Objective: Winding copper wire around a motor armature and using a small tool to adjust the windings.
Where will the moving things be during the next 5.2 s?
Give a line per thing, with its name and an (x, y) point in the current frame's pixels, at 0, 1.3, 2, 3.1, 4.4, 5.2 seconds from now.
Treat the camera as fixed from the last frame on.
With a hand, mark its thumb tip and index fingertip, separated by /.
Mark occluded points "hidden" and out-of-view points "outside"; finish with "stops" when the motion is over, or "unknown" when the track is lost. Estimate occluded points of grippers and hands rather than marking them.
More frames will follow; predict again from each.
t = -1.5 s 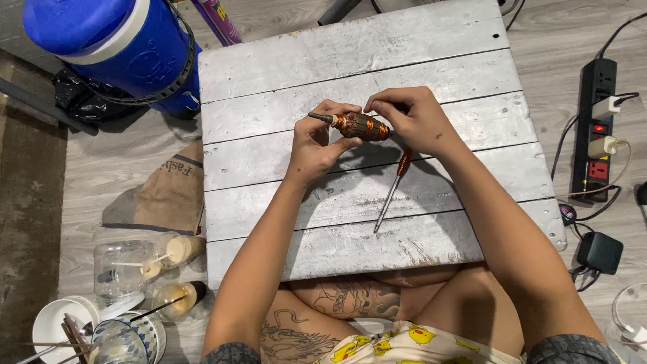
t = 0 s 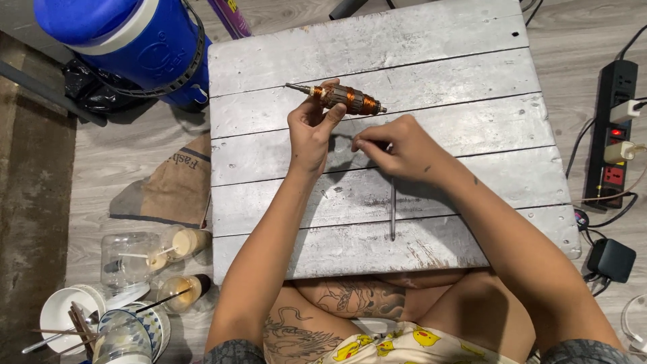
copper-wound motor armature: (342, 99) (341, 98) (366, 124) (329, 88) (341, 102) (336, 95)
left hand: (348, 104)/(343, 88) (330, 101)/(339, 90) (370, 136)/(368, 113) (330, 89)/(327, 76) (345, 110)/(343, 95) (346, 99)/(338, 88)
right hand: (362, 144)/(351, 152) (359, 143)/(344, 146) (408, 87)/(395, 86) (342, 142)/(332, 153) (349, 148)/(341, 151) (348, 163)/(337, 168)

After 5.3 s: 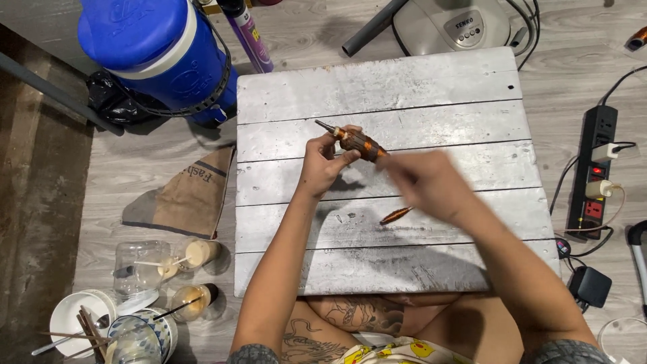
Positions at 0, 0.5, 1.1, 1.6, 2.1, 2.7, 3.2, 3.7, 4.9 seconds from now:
copper-wound motor armature: (359, 144) (359, 141) (360, 146) (367, 157) (356, 142) (353, 135) (370, 157) (358, 149) (368, 149)
orange-handled screwdriver: (407, 210) (372, 195) stops
left hand: (373, 148)/(364, 141) (369, 152)/(363, 140) (364, 157)/(362, 137) (371, 170)/(369, 154) (364, 149)/(360, 135) (356, 141)/(351, 130) (373, 171)/(371, 153) (366, 159)/(363, 142) (369, 157)/(368, 134)
right hand: (393, 171)/(378, 165) (349, 191)/(345, 195) (349, 196)/(342, 203) (397, 139)/(386, 137) (409, 163)/(393, 162) (359, 222)/(350, 222) (391, 122)/(379, 121) (398, 172)/(398, 181) (408, 111)/(399, 113)

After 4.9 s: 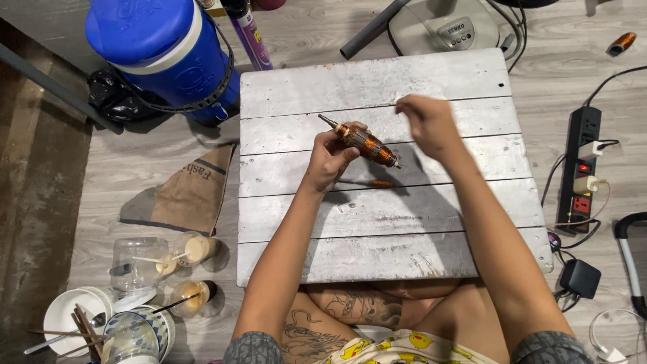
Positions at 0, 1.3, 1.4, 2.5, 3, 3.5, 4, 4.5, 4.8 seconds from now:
copper-wound motor armature: (364, 143) (354, 127) (358, 130) (369, 147) (354, 127) (364, 137) (352, 127) stops
left hand: (365, 150)/(364, 128) (354, 134)/(352, 126) (361, 134)/(358, 126) (375, 157)/(372, 137) (360, 134)/(354, 121) (365, 143)/(364, 126) (355, 131)/(350, 123) stops
right hand: (402, 107)/(393, 109) (366, 184)/(361, 195) (384, 163)/(375, 167) (392, 126)/(382, 126) (362, 193)/(353, 202) (375, 148)/(361, 139) (406, 141)/(391, 134) (349, 181)/(337, 178) (374, 173)/(362, 166)

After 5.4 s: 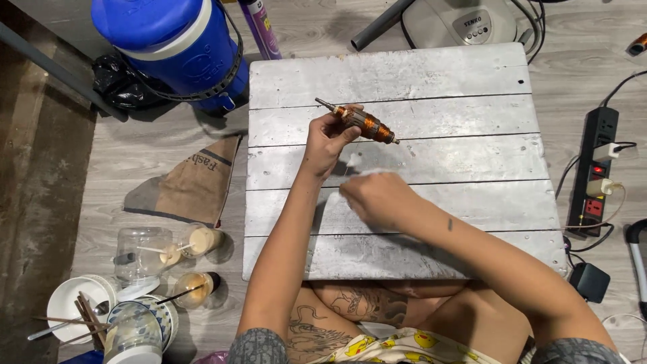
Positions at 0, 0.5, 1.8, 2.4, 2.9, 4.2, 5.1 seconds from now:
copper-wound motor armature: (362, 122) (376, 137) (361, 120) (369, 130) (356, 121) (373, 139) (372, 127)
left hand: (364, 126)/(362, 113) (378, 147)/(377, 125) (364, 125)/(361, 115) (369, 134)/(368, 118) (364, 127)/(356, 121) (376, 141)/(373, 132) (364, 119)/(373, 122)
right hand: (352, 195)/(349, 198) (411, 102)/(400, 98) (365, 192)/(357, 187) (387, 148)/(383, 152) (389, 142)/(383, 141) (397, 128)/(389, 132) (396, 124)/(388, 123)

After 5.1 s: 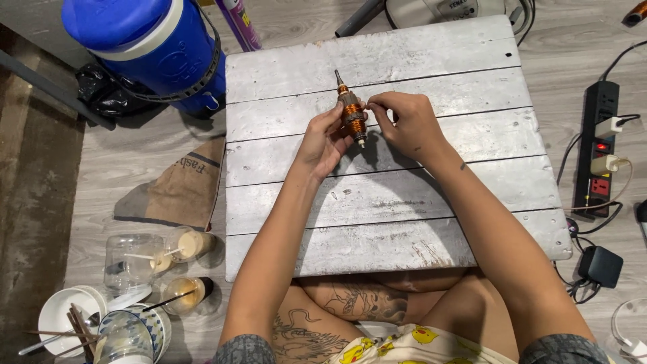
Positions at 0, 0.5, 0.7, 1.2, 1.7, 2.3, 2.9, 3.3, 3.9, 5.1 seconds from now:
copper-wound motor armature: (352, 109) (337, 103) (337, 102) (346, 107) (348, 114) (352, 121) (356, 119) (357, 122) (356, 125) (358, 130)
thin copper wire strand: (367, 108) (365, 110) (364, 110) (362, 112) (365, 119) (368, 123) (370, 117) (371, 121) (372, 123) (379, 137)
left hand: (342, 100)/(353, 104) (346, 109)/(344, 93) (347, 107)/(344, 91) (361, 114)/(354, 97) (362, 126)/(358, 103) (362, 134)/(362, 113) (362, 129)/(368, 113) (365, 133)/(372, 120) (362, 137)/(369, 120) (364, 143)/(371, 125)
right hand: (375, 102)/(366, 103) (380, 104)/(378, 97) (380, 101)/(380, 102) (373, 109)/(366, 110) (369, 117)/(369, 94) (375, 124)/(371, 117) (375, 118)/(372, 116) (379, 117)/(375, 120) (381, 126)/(385, 127) (386, 141)/(383, 134)

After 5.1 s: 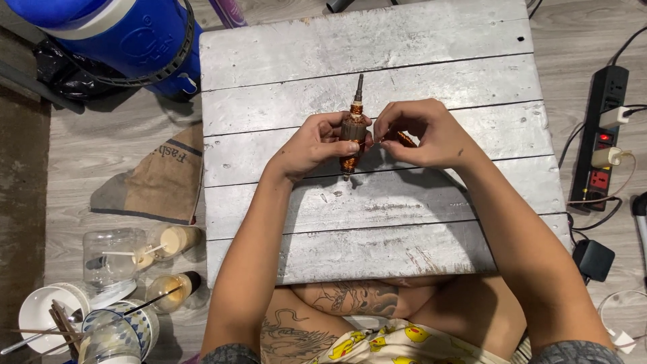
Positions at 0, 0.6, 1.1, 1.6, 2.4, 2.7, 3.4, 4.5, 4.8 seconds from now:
copper-wound motor armature: (353, 132) (354, 134) (353, 133) (353, 130) (355, 136) (356, 136) (355, 134) (348, 116) (339, 109)
thin copper wire strand: (377, 140) (385, 139) (394, 125) (396, 117) (380, 138) (379, 141) (378, 147) (365, 124) (366, 121)
left hand: (360, 149)/(367, 126) (362, 151)/(370, 130) (362, 150)/(369, 128) (361, 147)/(369, 124) (363, 154)/(369, 128) (363, 155)/(370, 130) (361, 146)/(368, 130) (354, 128)/(361, 105) (350, 118)/(351, 96)
right hand: (384, 145)/(381, 137) (394, 136)/(392, 132) (404, 119)/(402, 119) (406, 110)/(410, 107) (385, 135)/(386, 150) (386, 144)/(386, 147) (385, 145)/(385, 146) (371, 135)/(373, 85) (372, 127)/(373, 122)

